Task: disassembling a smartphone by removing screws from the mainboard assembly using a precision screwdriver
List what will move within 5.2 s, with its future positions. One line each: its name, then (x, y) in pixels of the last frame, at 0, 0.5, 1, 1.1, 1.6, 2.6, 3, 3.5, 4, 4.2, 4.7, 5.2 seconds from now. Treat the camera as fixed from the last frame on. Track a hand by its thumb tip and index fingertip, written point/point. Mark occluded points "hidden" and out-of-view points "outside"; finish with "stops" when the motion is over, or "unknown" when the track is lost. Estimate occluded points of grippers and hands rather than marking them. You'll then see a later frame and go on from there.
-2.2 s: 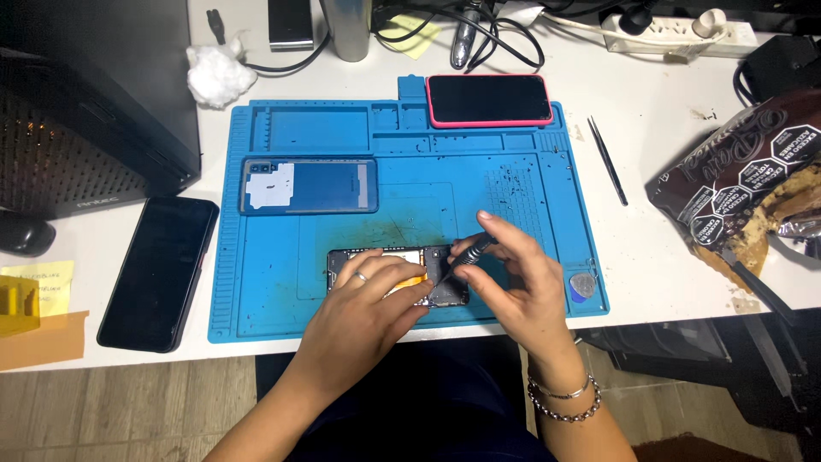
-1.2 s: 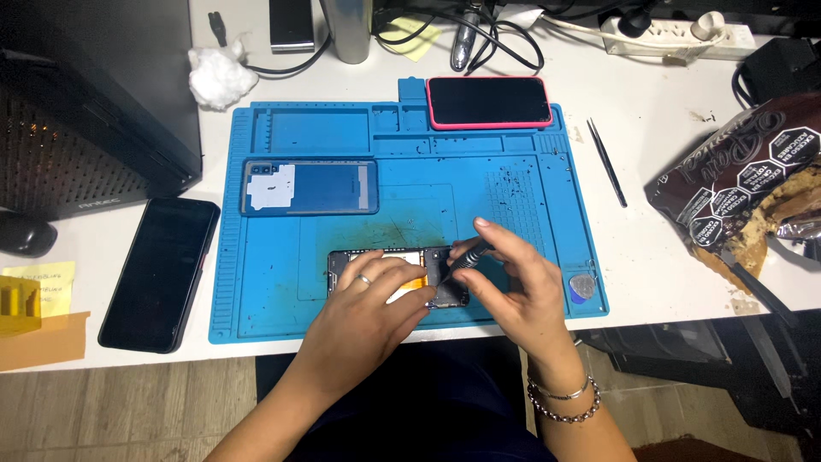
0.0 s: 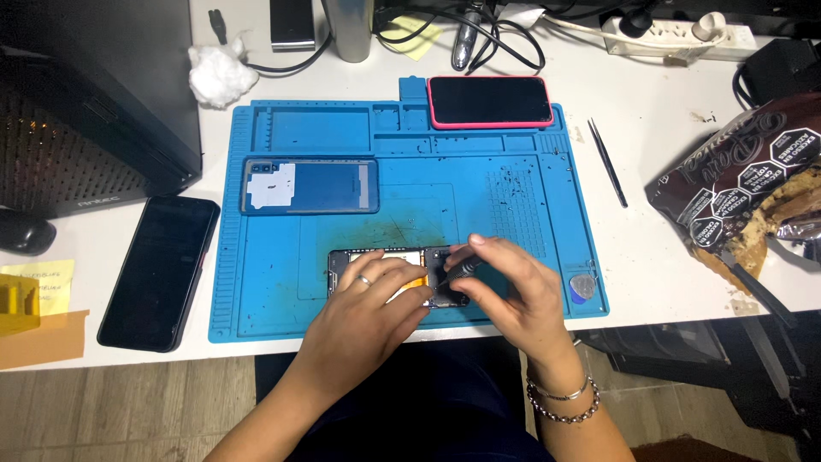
right hand: (452, 286)/(471, 239) (454, 287)/(469, 242) (453, 289)/(468, 245) (453, 288)/(468, 244) (454, 287)/(468, 242) (455, 282)/(476, 232) (456, 281)/(476, 231) (458, 277)/(484, 226) (457, 277)/(478, 228) (457, 284)/(467, 239) (459, 276)/(458, 233) (453, 281)/(459, 239)

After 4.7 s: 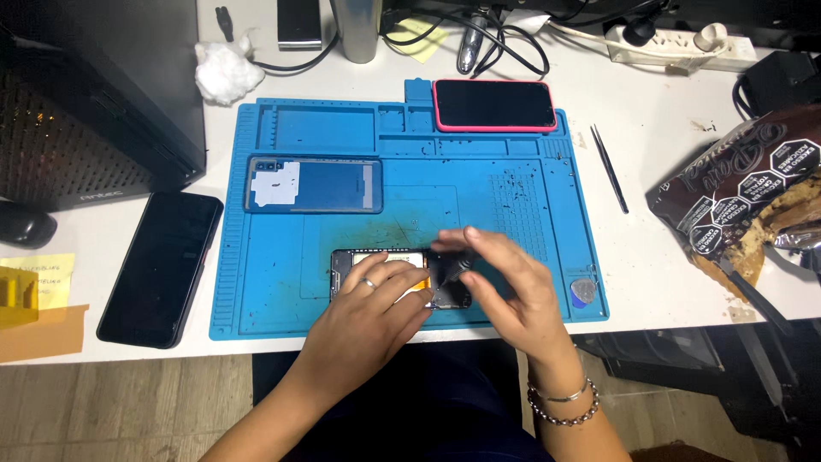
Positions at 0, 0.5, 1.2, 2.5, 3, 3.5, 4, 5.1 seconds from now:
precision screwdriver: (457, 268) (456, 269) (460, 266) (455, 272) (504, 244) (510, 247) (513, 247) (520, 246)
left hand: (431, 308)/(431, 295) (431, 307)/(428, 298) (430, 308)/(429, 298) (431, 312)/(432, 294) (418, 285)/(424, 270) (411, 220)/(414, 218) (415, 213)/(416, 206) (441, 297)/(434, 305)
right hand: (464, 277)/(464, 234) (458, 282)/(466, 240) (469, 277)/(473, 233) (459, 278)/(461, 234) (491, 253)/(538, 195) (499, 253)/(549, 199) (502, 252)/(554, 199) (507, 254)/(556, 205)

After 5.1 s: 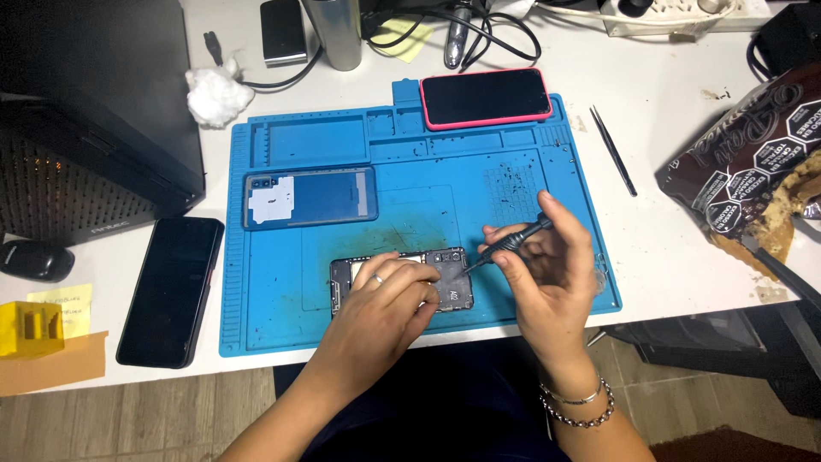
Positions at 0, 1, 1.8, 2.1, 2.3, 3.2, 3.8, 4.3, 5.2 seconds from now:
precision screwdriver: (508, 244) (464, 270) (459, 270) (458, 270) (457, 273) (444, 290) stops
left hand: (436, 300)/(430, 309) (431, 313)/(431, 302) stops
right hand: (496, 253)/(541, 198) (458, 284)/(481, 225) (454, 283)/(472, 224) (453, 284)/(472, 224) (452, 289)/(469, 233) (445, 304)/(444, 268) (452, 302)/(446, 270) (449, 299)/(445, 263) (451, 297)/(441, 262)

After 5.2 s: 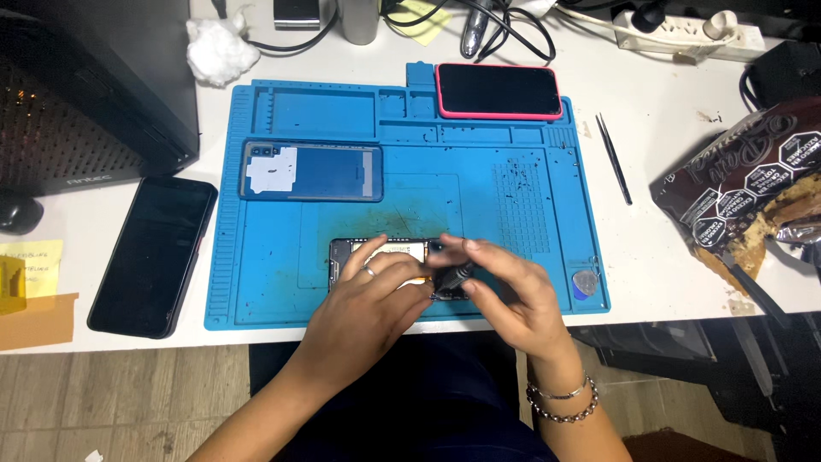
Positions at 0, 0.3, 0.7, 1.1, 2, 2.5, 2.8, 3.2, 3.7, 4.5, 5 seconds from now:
precision screwdriver: (457, 275) (458, 274) (457, 274) (462, 271) (551, 233) (549, 234) (555, 235) stops
left hand: (432, 300)/(429, 294) (433, 300)/(432, 291) (433, 301)/(433, 290) (433, 304)/(434, 292) (416, 211)/(410, 217) (425, 212)/(421, 216) (473, 258)/(467, 263) (470, 248)/(469, 250) (475, 260)/(471, 261) (467, 266)/(476, 262) (458, 265)/(469, 267)
right hand: (464, 284)/(463, 247) (457, 287)/(463, 250) (460, 287)/(466, 245) (448, 293)/(471, 245) (555, 237)/(608, 187) (553, 235)/(604, 186) (560, 236)/(609, 188) stops

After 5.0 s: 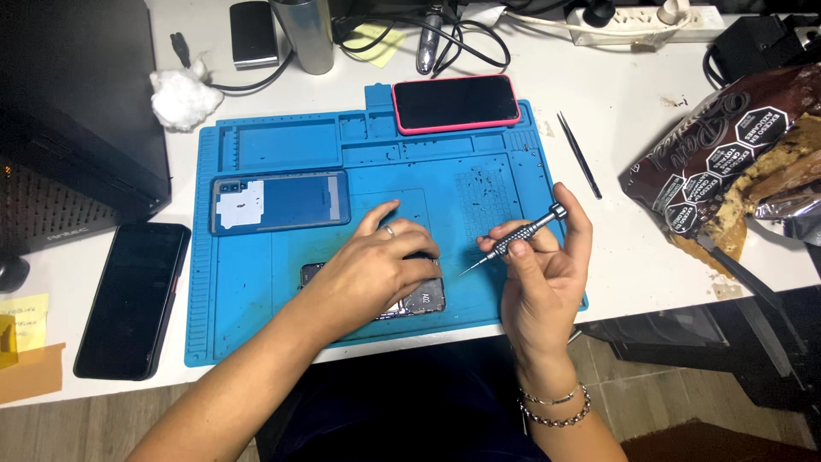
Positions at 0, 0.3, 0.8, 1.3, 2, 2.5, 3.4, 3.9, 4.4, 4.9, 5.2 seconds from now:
precision screwdriver: (516, 239) (492, 243) (475, 243) (470, 243) (457, 253) (451, 255) (455, 253) (450, 253) (447, 260) (454, 254) (468, 243)
left hand: (425, 279)/(436, 279) (431, 288)/(432, 277) (412, 318)/(419, 303) stops
right hand: (514, 242)/(558, 189) (484, 245)/(526, 200) (466, 246)/(504, 197) (461, 247)/(498, 198) (462, 263)/(473, 217) (459, 266)/(461, 223) (454, 263)/(465, 223) (449, 268)/(454, 227) (455, 269)/(458, 228) (452, 267)/(466, 221) (454, 256)/(491, 200)

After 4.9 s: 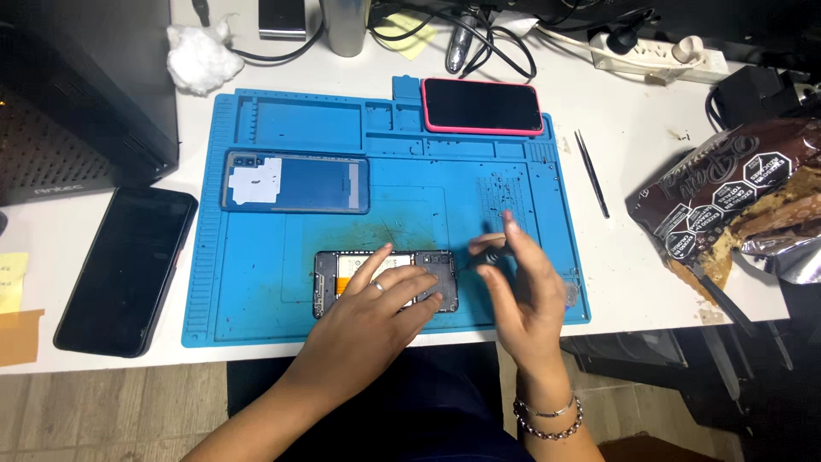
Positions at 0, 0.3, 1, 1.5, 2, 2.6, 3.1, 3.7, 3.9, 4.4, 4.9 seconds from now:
precision screwdriver: (489, 255) (502, 246) (514, 246) (520, 244) (526, 248) (528, 249) (531, 249) (522, 260) (513, 261) (505, 261) (503, 262)
left hand: (425, 316)/(438, 300) (431, 317)/(439, 303) (388, 222)/(388, 221) (395, 229)/(397, 226) (462, 302)/(455, 311) (468, 300)/(464, 304) (454, 294)/(459, 307) (453, 312)/(463, 308) (449, 314)/(459, 308) (445, 317)/(460, 315) (441, 315)/(459, 313)
right hand: (482, 268)/(507, 224) (485, 258)/(532, 206) (504, 252)/(556, 199) (506, 250)/(560, 198) (516, 251)/(567, 202) (518, 253)/(567, 203) (521, 253)/(571, 205) (513, 260)/(556, 213) (500, 264)/(538, 217) (493, 266)/(528, 216) (489, 267)/(523, 216)

